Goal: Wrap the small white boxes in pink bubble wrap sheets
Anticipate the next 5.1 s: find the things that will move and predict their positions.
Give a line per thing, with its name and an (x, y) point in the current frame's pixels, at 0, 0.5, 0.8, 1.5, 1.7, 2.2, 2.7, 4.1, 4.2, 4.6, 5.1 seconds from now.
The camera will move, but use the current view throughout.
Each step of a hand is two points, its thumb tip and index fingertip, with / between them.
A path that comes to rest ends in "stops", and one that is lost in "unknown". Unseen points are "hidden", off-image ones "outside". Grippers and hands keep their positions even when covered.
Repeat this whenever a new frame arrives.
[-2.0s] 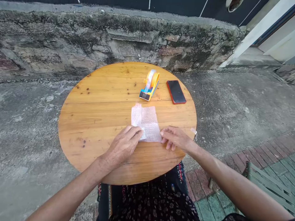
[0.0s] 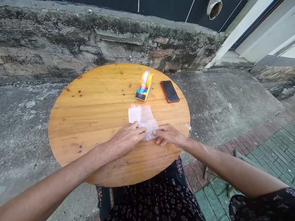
pink bubble wrap sheet with small white box inside: (143, 122) (143, 122) (144, 122) (142, 122) (140, 121) (138, 122) (137, 122) (136, 122) (136, 122) (137, 122) (141, 129)
left hand: (139, 136)/(142, 139) (138, 135)/(142, 140) (137, 135)/(142, 140) (138, 135)/(144, 136) (139, 133)/(144, 133) (139, 132)/(138, 130) (137, 136)/(140, 135) (139, 135)/(140, 136) (138, 136)/(140, 137) (138, 135)/(141, 136) (139, 142)/(143, 143)
right hand: (152, 133)/(153, 136) (152, 132)/(155, 128) (152, 131)/(156, 122) (148, 131)/(148, 129) (146, 130)/(146, 129) (142, 129)/(142, 131) (143, 128)/(142, 129) (142, 129)/(137, 136) (144, 126)/(138, 131) (145, 132)/(143, 130) (155, 131)/(151, 130)

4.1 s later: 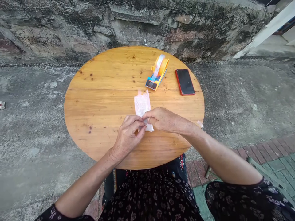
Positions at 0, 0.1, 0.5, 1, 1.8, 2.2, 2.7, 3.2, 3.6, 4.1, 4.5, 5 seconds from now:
pink bubble wrap sheet with small white box inside: (143, 112) (144, 112) (144, 112) (148, 119) stops
left hand: (145, 126)/(146, 127) (144, 126)/(146, 128) (144, 125)/(147, 127) (144, 133)/(149, 134) (146, 131)/(147, 135) (146, 131)/(149, 134) (147, 131)/(149, 134) (146, 130)/(149, 134) (148, 130)/(150, 134) (147, 131)/(149, 134) (148, 129)/(150, 133) (148, 130)/(150, 132)
right hand: (149, 120)/(143, 126) (151, 117)/(145, 121) (152, 124)/(149, 121) (163, 124)/(158, 122) (158, 117)/(152, 119) (151, 117)/(147, 118) (149, 118)/(144, 118) (151, 105)/(147, 95) (148, 108)/(147, 109) (147, 110)/(143, 102) (148, 113)/(146, 112) (147, 115)/(148, 115)

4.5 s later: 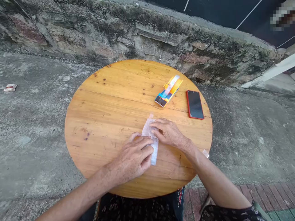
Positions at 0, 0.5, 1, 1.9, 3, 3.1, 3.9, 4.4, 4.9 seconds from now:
pink bubble wrap sheet with small white box inside: (151, 138) (151, 138) (151, 138) (151, 138) (149, 149) (149, 149) (145, 153) (144, 153) (142, 155)
left hand: (149, 152)/(150, 157) (149, 152)/(152, 155) (149, 152)/(150, 156) (149, 152)/(151, 156) (146, 153)/(150, 155) (146, 155)/(150, 155) (149, 160)/(151, 157) (146, 159)/(148, 155) (145, 157)/(140, 144)
right hand: (152, 130)/(150, 129) (151, 132)/(151, 132) (153, 126)/(153, 124) (153, 125)/(153, 126) (152, 151)/(147, 150) (152, 152)/(148, 151) (153, 157)/(148, 162) (153, 159)/(147, 162) (153, 161)/(145, 164)

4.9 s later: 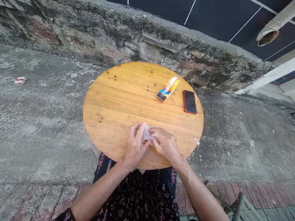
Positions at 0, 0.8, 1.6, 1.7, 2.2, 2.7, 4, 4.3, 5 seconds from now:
pink bubble wrap sheet with small white box inside: (147, 133) (147, 135) (151, 134) (150, 134) (150, 134) (149, 135) (149, 135) (149, 133) (149, 123)
left hand: (148, 136)/(146, 124) (148, 136)/(150, 127) (150, 138)/(150, 129) (150, 137)/(151, 129) (149, 137)/(151, 129) (148, 139)/(151, 130) (144, 146)/(150, 134) (144, 139)/(151, 132) (148, 124)/(151, 117)
right hand: (155, 138)/(149, 139) (154, 138)/(148, 139) (160, 141)/(157, 129) (161, 141)/(159, 127) (157, 142)/(151, 133) (153, 141)/(150, 132) (154, 140)/(150, 135) (153, 138)/(150, 133) (154, 125)/(150, 118)

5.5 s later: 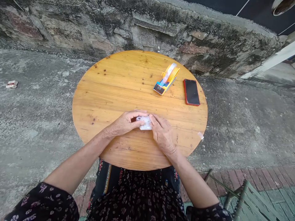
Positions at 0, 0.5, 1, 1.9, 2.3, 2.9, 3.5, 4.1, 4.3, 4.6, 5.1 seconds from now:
right hand: (152, 124)/(149, 115) (153, 123)/(148, 118) (156, 126)/(153, 118) (148, 125)/(144, 123) (149, 125)/(146, 126) (150, 127)/(146, 128) (151, 129)/(144, 129) (149, 131)/(143, 130) (149, 133)/(143, 130) (154, 138)/(145, 131) (152, 135)/(149, 121)

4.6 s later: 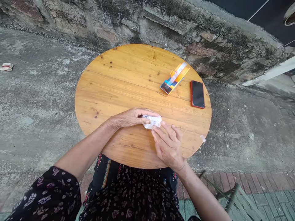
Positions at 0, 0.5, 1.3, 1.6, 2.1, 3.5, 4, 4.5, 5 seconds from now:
left hand: (151, 122)/(159, 116) (151, 123)/(159, 116) (149, 120)/(158, 111) (143, 124)/(151, 113) (142, 130)/(152, 125) (148, 130)/(148, 118) (143, 132)/(141, 122) (146, 132)/(147, 118) (144, 131)/(142, 116)
right hand: (159, 138)/(152, 130) (157, 134)/(157, 119) (159, 133)/(165, 113) (158, 130)/(156, 115) (160, 135)/(156, 124) (160, 133)/(158, 121) (165, 136)/(164, 125) (158, 133)/(159, 120) (163, 135)/(166, 121)

